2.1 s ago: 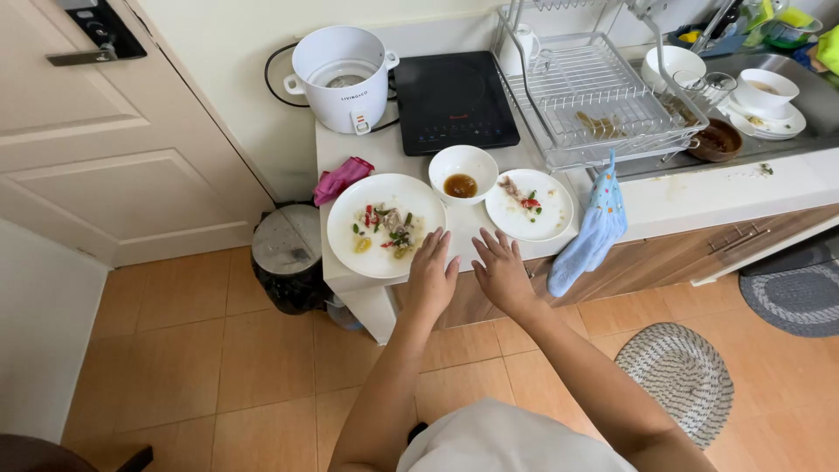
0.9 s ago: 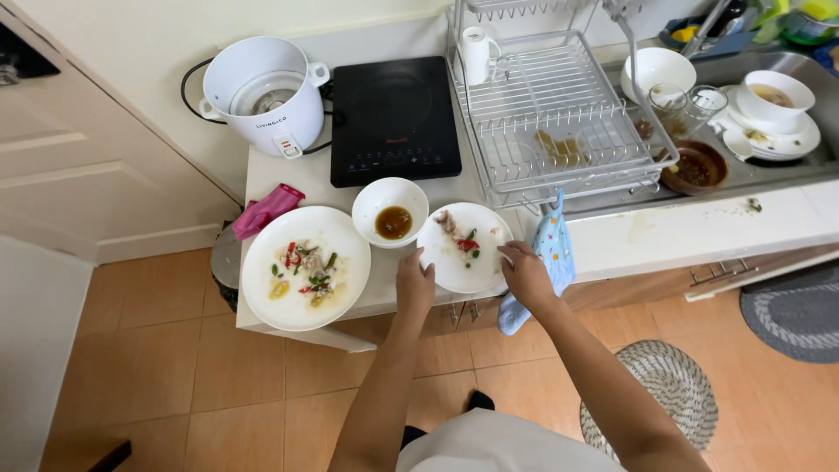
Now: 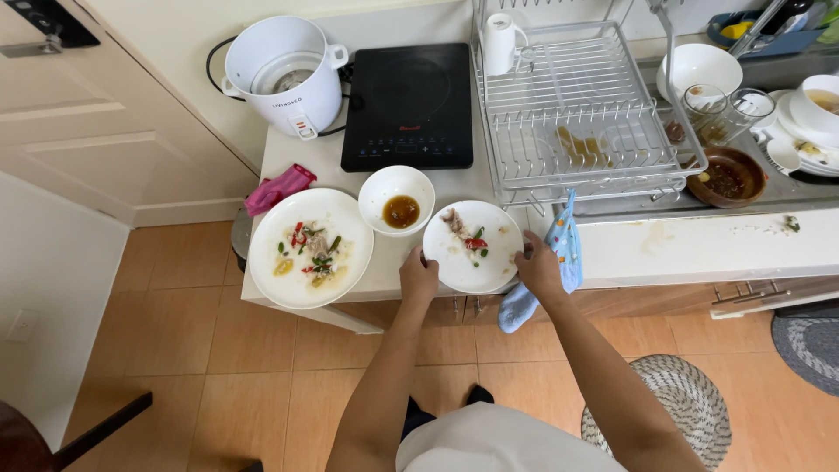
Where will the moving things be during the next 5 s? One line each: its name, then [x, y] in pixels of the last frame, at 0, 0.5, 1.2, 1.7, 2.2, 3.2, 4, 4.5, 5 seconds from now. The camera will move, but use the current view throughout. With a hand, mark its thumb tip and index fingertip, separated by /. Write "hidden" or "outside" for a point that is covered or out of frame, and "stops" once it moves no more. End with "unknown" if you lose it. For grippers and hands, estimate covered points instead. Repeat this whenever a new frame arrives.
small white plate: [473, 246] [475, 247] [482, 251] [589, 286] [774, 344] outside [799, 185] [797, 179] [820, 168]
left hand: [432, 259]/[427, 246] [435, 265]/[428, 249] [439, 270]/[436, 253] [541, 292]/[539, 273] [729, 340]/[730, 319] outside outside/[834, 171] outside outside
right hand: [517, 252]/[524, 232] [518, 248]/[522, 236] [532, 249]/[533, 239] [659, 310]/[655, 296] outside outside outside outside outside

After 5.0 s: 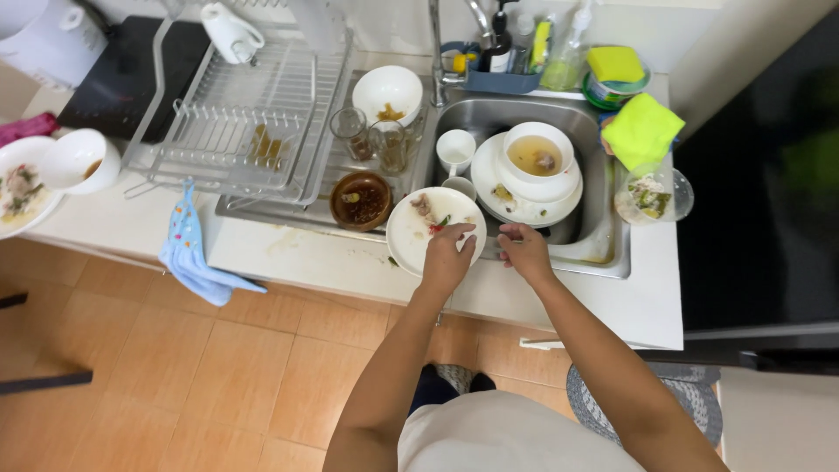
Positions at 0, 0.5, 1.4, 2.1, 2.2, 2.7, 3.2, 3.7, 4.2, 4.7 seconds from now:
small white plate: [435, 231] [444, 240] [444, 240] [444, 240] [444, 240] [452, 234] [451, 246] [485, 252] [610, 284] [638, 280]
left hand: [474, 238]/[473, 226] [546, 224]/[549, 221] [521, 192]/[521, 192] [547, 172]/[544, 172] [539, 171]/[536, 172] [503, 172]/[503, 174] [419, 204]/[415, 197] [438, 228]/[440, 216] [564, 252]/[568, 241] [587, 254]/[585, 245]
right hand: [500, 237]/[501, 229] [569, 237]/[574, 227] [558, 195]/[555, 199] [575, 171]/[569, 179] [571, 172]/[564, 180] [525, 208]/[520, 215] [485, 210]/[483, 218] [530, 234]/[532, 234] [667, 279]/[673, 275] [691, 275]/[700, 261]

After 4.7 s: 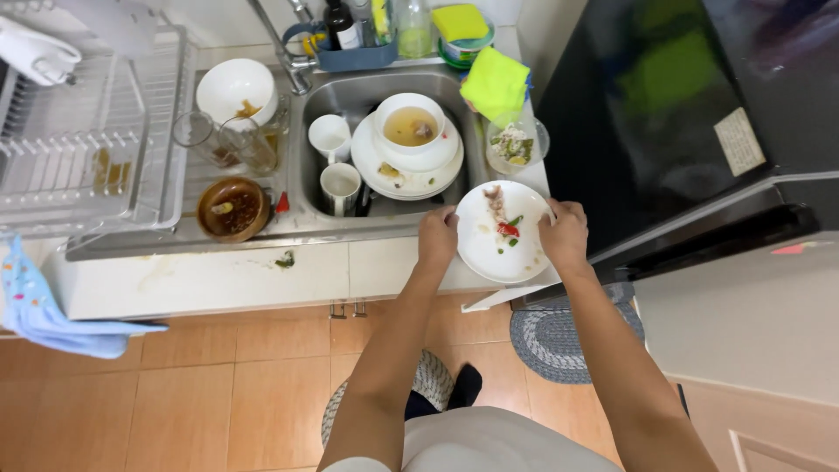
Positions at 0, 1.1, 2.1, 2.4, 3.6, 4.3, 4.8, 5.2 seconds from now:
metal fork: hidden hidden hidden hidden [387, 202] [439, 183] [455, 174] [459, 148]
left hand: [455, 216]/[452, 208] [347, 198]/[349, 201] [383, 209]/[386, 210] [385, 225]/[384, 226] [361, 209]/[374, 208] [410, 211]/[412, 216] [447, 215]/[447, 220] [461, 189]/[456, 194]
right hand: [545, 216]/[550, 202] [379, 216]/[393, 216] [404, 206]/[410, 197] [402, 204]/[410, 196] [434, 178]/[434, 178] [511, 204]/[520, 202] [510, 189]/[514, 195] [542, 168]/[539, 174]

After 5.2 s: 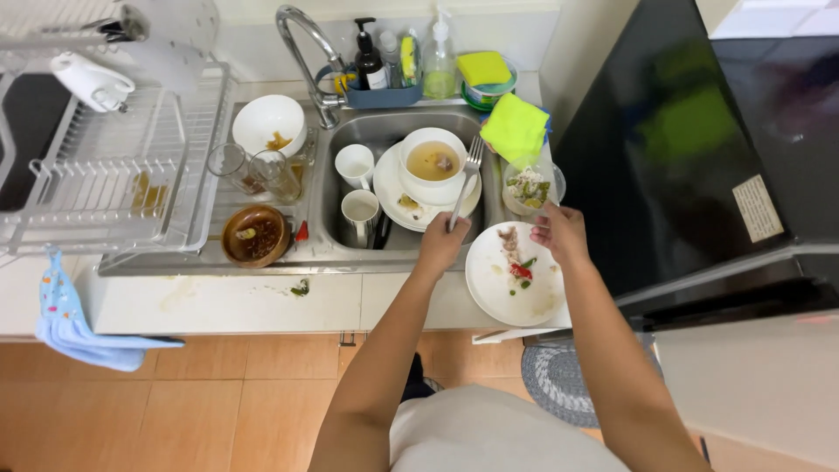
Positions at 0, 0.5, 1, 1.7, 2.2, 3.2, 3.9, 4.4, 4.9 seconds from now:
small white plate: [518, 273] [518, 273] [518, 273] [500, 270] [505, 269] [477, 211] [450, 202] [452, 201] [459, 198]
clear plastic container of food scraps: [532, 187] [484, 183] [412, 232] [412, 286] [413, 288] [406, 208] [399, 214] stops
metal fork: [465, 181] [437, 163] [370, 196] [371, 252] [375, 258] [382, 175] [435, 218] [433, 224] [420, 206]
left hand: [467, 220]/[462, 225] [458, 195]/[444, 198] [380, 238]/[371, 244] [383, 292]/[376, 299] [389, 298]/[380, 307] [385, 212]/[379, 215] [405, 240]/[406, 235] [408, 256]/[410, 247] [399, 242]/[403, 231]
right hand: [547, 202]/[545, 207] [505, 203]/[512, 190] [434, 249]/[443, 235] [528, 298]/[546, 291] [538, 298]/[550, 290] [505, 234]/[513, 224] [484, 217]/[487, 204] [487, 213]/[490, 197] [486, 213]/[496, 196]

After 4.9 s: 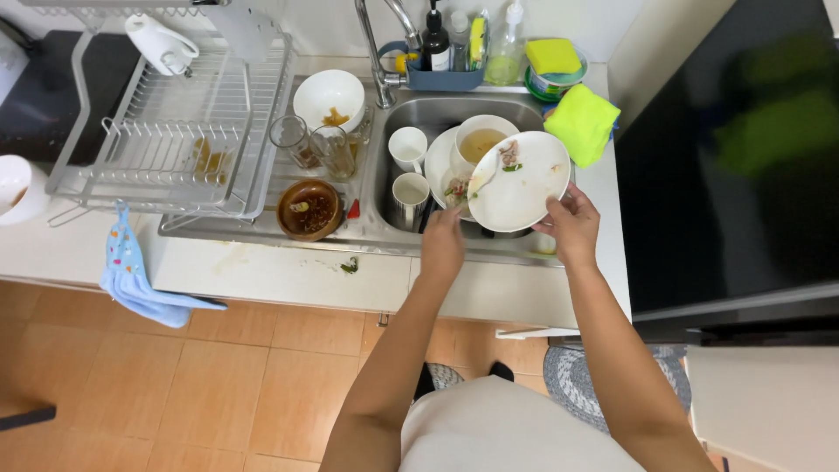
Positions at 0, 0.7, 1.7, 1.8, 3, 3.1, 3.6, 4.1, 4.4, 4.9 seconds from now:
small white plate: [519, 181] [507, 191] [509, 183] [509, 183] [486, 183] [488, 183] [495, 173] [496, 169] [499, 170] [519, 194]
metal fork: [481, 185] [468, 191] [454, 209] [450, 211] [464, 201] [453, 192] [461, 173] [463, 182] [449, 199] [444, 203]
left hand: [456, 219]/[460, 208] [452, 233]/[457, 209] [439, 249]/[445, 223] [436, 251]/[442, 223] [436, 234]/[447, 213] [431, 227]/[440, 205] [440, 216]/[446, 193] [445, 231]/[448, 204] [434, 248]/[436, 220] [429, 246]/[432, 220]
right hand: [549, 199]/[560, 182] [535, 202]/[548, 185] [536, 196]/[551, 176] [534, 197]/[551, 175] [524, 191]/[525, 182] [527, 190]/[527, 183] [536, 178]/[532, 166] [535, 174]/[534, 158] [534, 177]/[537, 160] [554, 217]/[563, 206]

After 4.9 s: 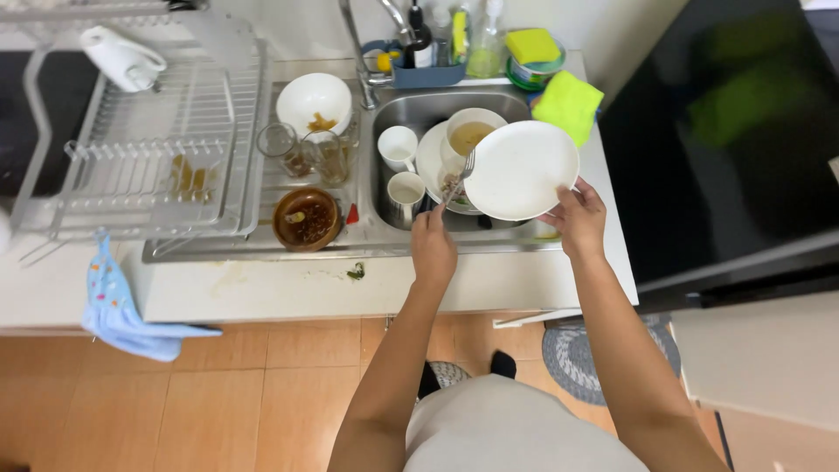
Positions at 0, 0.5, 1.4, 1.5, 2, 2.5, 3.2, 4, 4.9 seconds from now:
small white plate: [520, 170] [598, 226] [571, 243] stops
white bowl with brown sauce: outside outside outside outside outside outside outside outside [42, 293]
metal fork: [458, 182] [560, 219] [555, 239] [553, 247] [526, 303] stops
left hand: [441, 230]/[442, 204] [518, 259]/[530, 236] [529, 273]/[528, 256] [525, 277]/[525, 261] [305, 339]/[303, 340] outside outside outside outside
right hand: [561, 187]/[567, 176] [632, 260]/[634, 254] [590, 250]/[588, 243] [565, 250]/[560, 246] [365, 330]/[367, 330] [131, 428]/[129, 421] outside outside/[23, 247] [29, 336]/[74, 306]

